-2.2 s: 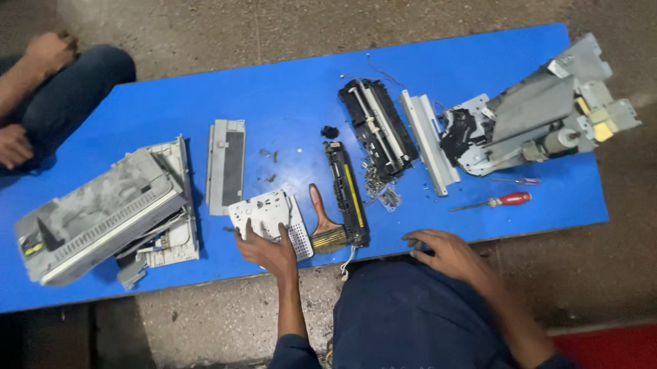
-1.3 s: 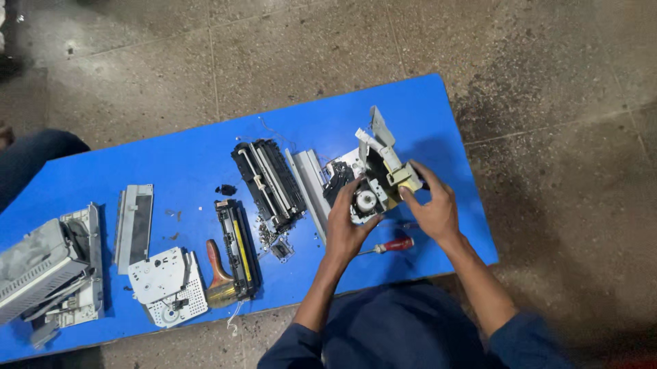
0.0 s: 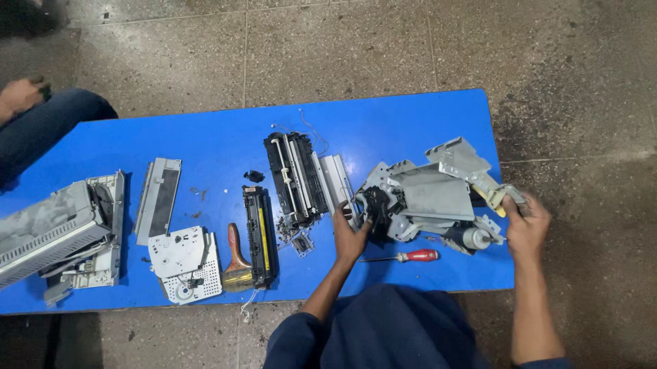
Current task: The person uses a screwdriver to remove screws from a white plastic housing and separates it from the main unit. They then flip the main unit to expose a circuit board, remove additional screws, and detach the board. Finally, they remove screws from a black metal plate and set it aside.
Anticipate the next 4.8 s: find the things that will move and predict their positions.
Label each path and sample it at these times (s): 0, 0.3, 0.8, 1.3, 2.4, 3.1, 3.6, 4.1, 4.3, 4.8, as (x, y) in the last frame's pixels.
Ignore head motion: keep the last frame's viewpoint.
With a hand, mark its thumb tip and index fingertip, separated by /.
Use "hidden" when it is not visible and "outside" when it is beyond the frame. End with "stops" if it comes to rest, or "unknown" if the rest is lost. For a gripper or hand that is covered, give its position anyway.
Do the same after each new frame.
gray metal printer chassis: (436, 197) (439, 176) (450, 166) (441, 169) (428, 175) (430, 182) (445, 187) (426, 185) (426, 185) (422, 194)
black plastic bracket: (376, 209) (375, 192) (382, 188) (385, 190) (277, 191) stops
left hand: (369, 219)/(345, 201) (382, 215)/(377, 211) (382, 208)/(385, 208) (381, 210)/(376, 211) (375, 212)/(352, 208) (371, 202)/(362, 199) (377, 213)/(365, 213) (383, 213)/(362, 199) (386, 215)/(388, 199) (387, 220)/(391, 214)
right hand: (504, 196)/(509, 188) (506, 180)/(512, 172) (509, 162)/(514, 153) (504, 164)/(508, 159) (490, 164)/(493, 156) (498, 184)/(500, 179) (542, 192)/(511, 172) (493, 164)/(465, 154) (487, 159)/(457, 150) (484, 167)/(460, 166)

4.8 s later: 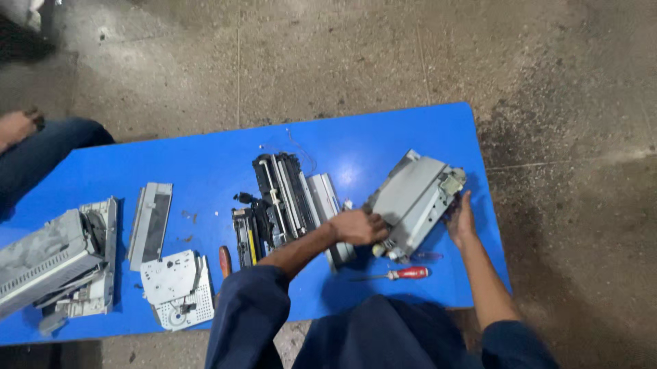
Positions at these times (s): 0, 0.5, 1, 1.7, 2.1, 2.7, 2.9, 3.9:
gray metal printer chassis: (414, 203) (420, 242) (415, 189) (421, 192) stops
brown circuit board: hidden (425, 250) (417, 185) (423, 190) stops
red-handled screwdriver: (404, 274) (405, 272) (406, 269) (550, 260) (564, 192) (547, 190) (535, 194) (500, 182)
left hand: (375, 233)/(379, 226) (449, 218)/(438, 210) (417, 142)/(404, 152) (384, 211)/(372, 193) (476, 212)/(493, 188) (486, 212)/(499, 192) (485, 214)/(494, 196) (491, 200)/(485, 200)
right hand: (472, 176)/(449, 174) (441, 217)/(424, 218) (406, 279)/(405, 258) (542, 274)/(613, 254) (563, 194)/(630, 179) (528, 190)/(581, 176) (509, 181)/(560, 171) (531, 222)/(512, 160)

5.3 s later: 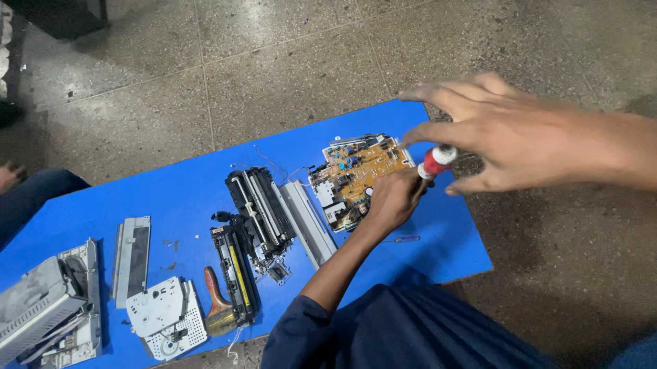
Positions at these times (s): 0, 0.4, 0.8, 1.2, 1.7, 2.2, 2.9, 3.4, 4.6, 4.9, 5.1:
red-handled screwdriver: (433, 164) (447, 137) (427, 113) (379, 119) (353, 125) (356, 126) (352, 138) (348, 148) (349, 132) (350, 128) (360, 135)
left hand: (428, 180)/(426, 183) (399, 168)/(402, 150) (361, 179)/(379, 178) (332, 159)/(343, 155) (358, 161)/(361, 157) (360, 162)/(361, 156) (361, 162)/(360, 158) (366, 161)/(359, 157) stops
right hand: (439, 174)/(415, 132) (449, 153)/(457, 128) (438, 124)/(440, 76) (378, 130)/(388, 95) (352, 135)/(354, 104) (344, 139)/(372, 111) (341, 166)/(330, 131) (356, 152)/(336, 117) (343, 152)/(328, 120) (353, 142)/(351, 118) (368, 154)/(331, 116)

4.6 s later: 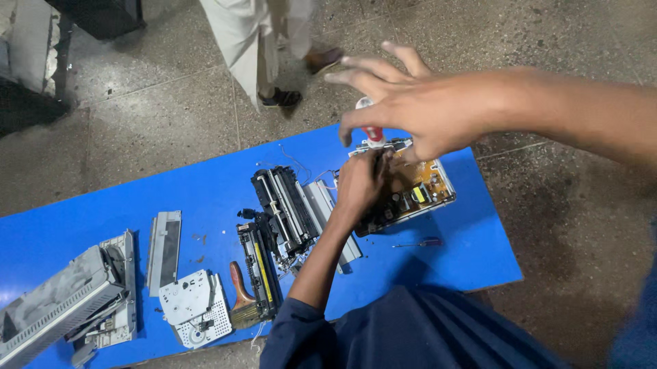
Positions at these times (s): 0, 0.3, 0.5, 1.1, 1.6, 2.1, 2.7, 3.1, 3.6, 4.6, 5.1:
brown circuit board: (403, 186) (403, 186) (403, 186) (403, 186) (403, 186) (403, 186) (386, 182) (389, 185) (401, 270) (242, 311) (162, 253)
red-handled screwdriver: (374, 132) (374, 128) (385, 135) (424, 125) (441, 231) (399, 259) (399, 253) stops
left hand: (389, 155)/(381, 158) (389, 156)/(381, 158) (391, 158)/(383, 159) (325, 173)/(351, 172) (361, 257)/(373, 261) (326, 267)/(328, 261) (370, 227)/(338, 192) (346, 214)/(331, 194) (351, 289)/(355, 256) (202, 342)/(208, 310) (150, 261)/(148, 259)
right hand: (367, 152)/(352, 120) (376, 142)/(375, 118) (391, 154)/(355, 116) (425, 142)/(423, 116) (449, 229)/(447, 215) (403, 266)/(400, 249) (405, 213)/(392, 189) (408, 218)/(413, 190) (402, 323)/(408, 298) (320, 321)/(310, 291) (325, 310)/(320, 285)

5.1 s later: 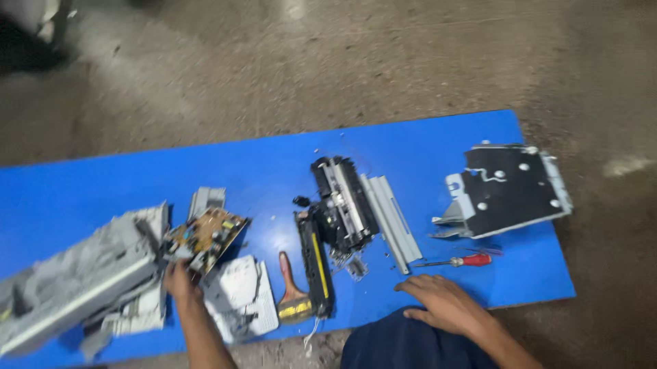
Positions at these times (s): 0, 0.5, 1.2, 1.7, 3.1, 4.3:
gray metal printer chassis: (505, 191) (505, 191) (485, 203) (478, 197) (487, 195) (487, 195)
brown circuit board: (208, 240) (225, 234) stops
red-handled screwdriver: (467, 261) (467, 261) (467, 261) (467, 261) (454, 266) outside
black insulating sheet: (506, 190) (506, 190) (487, 203) (482, 195) (503, 193) (489, 185)
left hand: (185, 248)/(181, 245) (210, 229)/(190, 226) (444, 224)/(415, 204) (443, 217)/(415, 194) (477, 225)/(453, 208) (462, 184)/(445, 163)
right hand: (407, 316)/(397, 289) (409, 310)/(399, 285) (521, 219)/(527, 196) (521, 236)/(525, 225) (449, 273)/(443, 263) outside

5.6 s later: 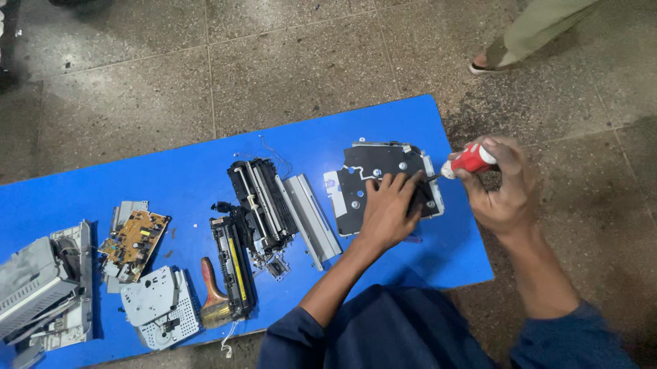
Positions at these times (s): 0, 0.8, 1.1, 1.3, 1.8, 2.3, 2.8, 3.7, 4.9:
red-handled screwdriver: (464, 162) (461, 161) (456, 160) (466, 147) (456, 152) (447, 156) (443, 163) hidden hidden
left hand: (419, 210)/(418, 173) (422, 232)/(422, 176) (410, 220)/(421, 176) (409, 221)/(420, 178) (413, 224)/(419, 176) (428, 187)/(424, 181) (425, 187)/(422, 181) (424, 185)/(421, 181) (420, 192)/(426, 182)
right hand: (453, 166)/(486, 139) (444, 166)/(477, 152) (448, 175)/(443, 147) (455, 164)/(481, 154) (455, 175)/(450, 165) (449, 177)/(449, 164) (447, 179)/(445, 140) (452, 185)/(434, 169) (445, 181)/(416, 176)

